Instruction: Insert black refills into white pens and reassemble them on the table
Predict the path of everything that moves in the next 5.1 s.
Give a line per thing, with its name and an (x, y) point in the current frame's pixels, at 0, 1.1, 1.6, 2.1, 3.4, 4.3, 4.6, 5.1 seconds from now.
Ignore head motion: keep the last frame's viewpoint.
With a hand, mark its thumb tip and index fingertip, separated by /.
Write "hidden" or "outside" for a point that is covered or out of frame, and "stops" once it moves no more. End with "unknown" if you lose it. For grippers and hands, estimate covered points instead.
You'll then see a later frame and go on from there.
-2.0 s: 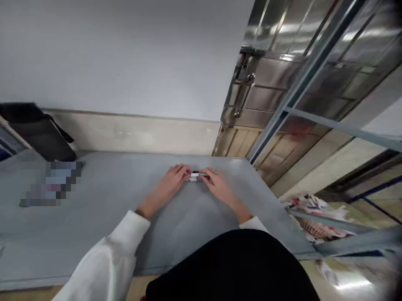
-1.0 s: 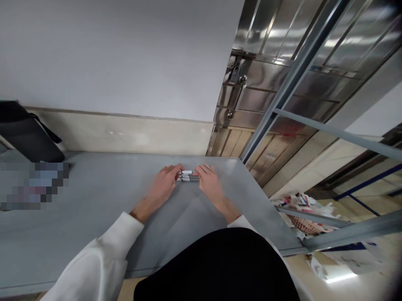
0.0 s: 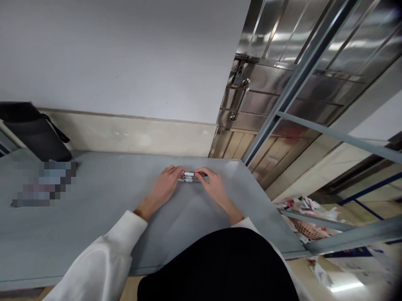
white pen: (189, 174) (190, 174) (191, 173) (189, 170) (186, 170) stops
black pen refill: hidden hidden hidden hidden (199, 169) (205, 164) stops
right hand: (196, 174)/(194, 176) (196, 174)/(195, 174) (199, 174)/(199, 172) (202, 170)/(201, 169) (213, 164)/(208, 169) (217, 162)/(212, 170) (214, 163)/(211, 167) (213, 163)/(212, 163)

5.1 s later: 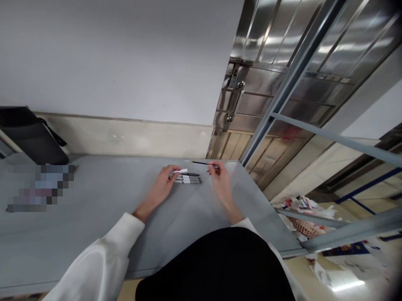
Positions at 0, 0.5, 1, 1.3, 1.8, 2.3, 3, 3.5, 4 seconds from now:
black pen refill: (200, 163) (200, 163) (199, 166) (202, 167) (205, 168) (204, 169) (196, 171) stops
right hand: (210, 164)/(209, 165) (209, 164)/(209, 165) (210, 164)/(207, 169) (215, 161)/(213, 176) (219, 161)/(216, 178) (217, 161)/(215, 178) (201, 169)/(200, 175) (209, 165)/(201, 172) (210, 167)/(207, 165)

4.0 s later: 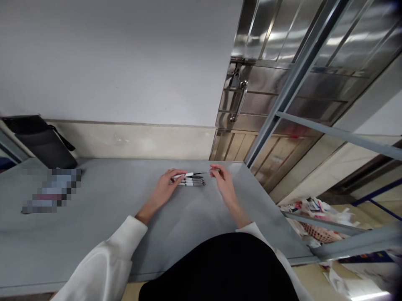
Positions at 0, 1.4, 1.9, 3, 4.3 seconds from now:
right hand: (213, 169)/(210, 167) (212, 169)/(209, 168) (209, 170)/(208, 169) (202, 172)/(199, 176) (202, 173)/(199, 177)

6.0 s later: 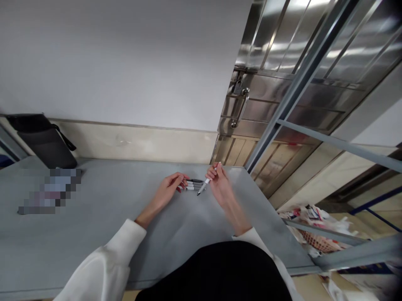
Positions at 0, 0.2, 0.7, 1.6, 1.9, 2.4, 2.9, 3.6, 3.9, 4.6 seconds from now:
white pen: (208, 180) (211, 179) (213, 178) (214, 177) (214, 177) (215, 177) (215, 177) (212, 174) (190, 181) (186, 202)
left hand: (185, 175)/(189, 180) (184, 174)/(188, 179) (184, 174)/(188, 180) (184, 175)/(188, 180) (184, 174)/(188, 180) (184, 174)/(189, 180) (184, 174)/(188, 180) (184, 175)/(188, 179) (187, 178)/(187, 180) (177, 203)/(179, 201)
right hand: (219, 160)/(216, 168) (222, 160)/(221, 170) (226, 161)/(223, 170) (228, 161)/(225, 169) (228, 162)/(226, 170) (229, 162)/(226, 168) (229, 162)/(226, 168) (216, 163)/(214, 162) (191, 181)/(192, 181) (196, 205)/(196, 204)

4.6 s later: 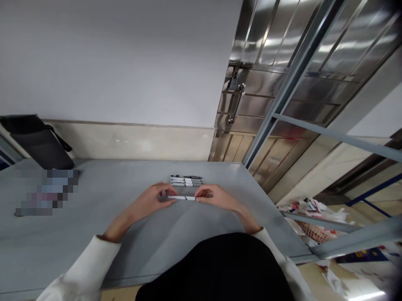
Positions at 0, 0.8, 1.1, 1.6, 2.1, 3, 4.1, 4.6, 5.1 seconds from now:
white pen: (185, 198) (185, 207) (189, 207) stops
left hand: (176, 199)/(178, 197) (177, 209)/(180, 205) (186, 183)/(189, 185) (185, 188)/(189, 190) (186, 184)/(191, 182) (182, 181)/(181, 193) (183, 183)/(188, 184) (183, 182)/(186, 185) (181, 179)/(182, 188)
right hand: (195, 200)/(195, 200) (194, 204)/(194, 205) (196, 183)/(195, 184) (197, 187)/(196, 186) (198, 181)/(194, 184) (197, 182)/(193, 187) (195, 182)/(193, 185) (194, 184)/(193, 180) (197, 180)/(195, 179)

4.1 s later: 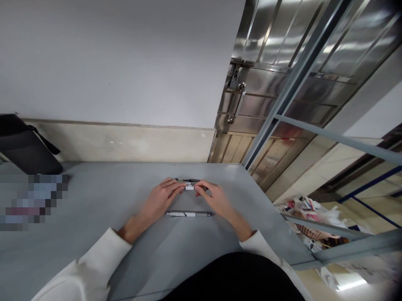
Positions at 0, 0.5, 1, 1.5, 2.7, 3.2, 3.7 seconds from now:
white pen: (189, 187) (188, 187) (187, 185) (182, 180) stops
black pen refill: hidden hidden hidden (194, 178) (201, 170) stops
left hand: (183, 188)/(188, 189) (183, 187)/(186, 190) (181, 184)/(182, 194) (178, 182)/(181, 179) stops
right hand: (195, 187)/(193, 190) (194, 189)/(194, 185) (198, 185)/(196, 184) (208, 175)/(205, 176) stops

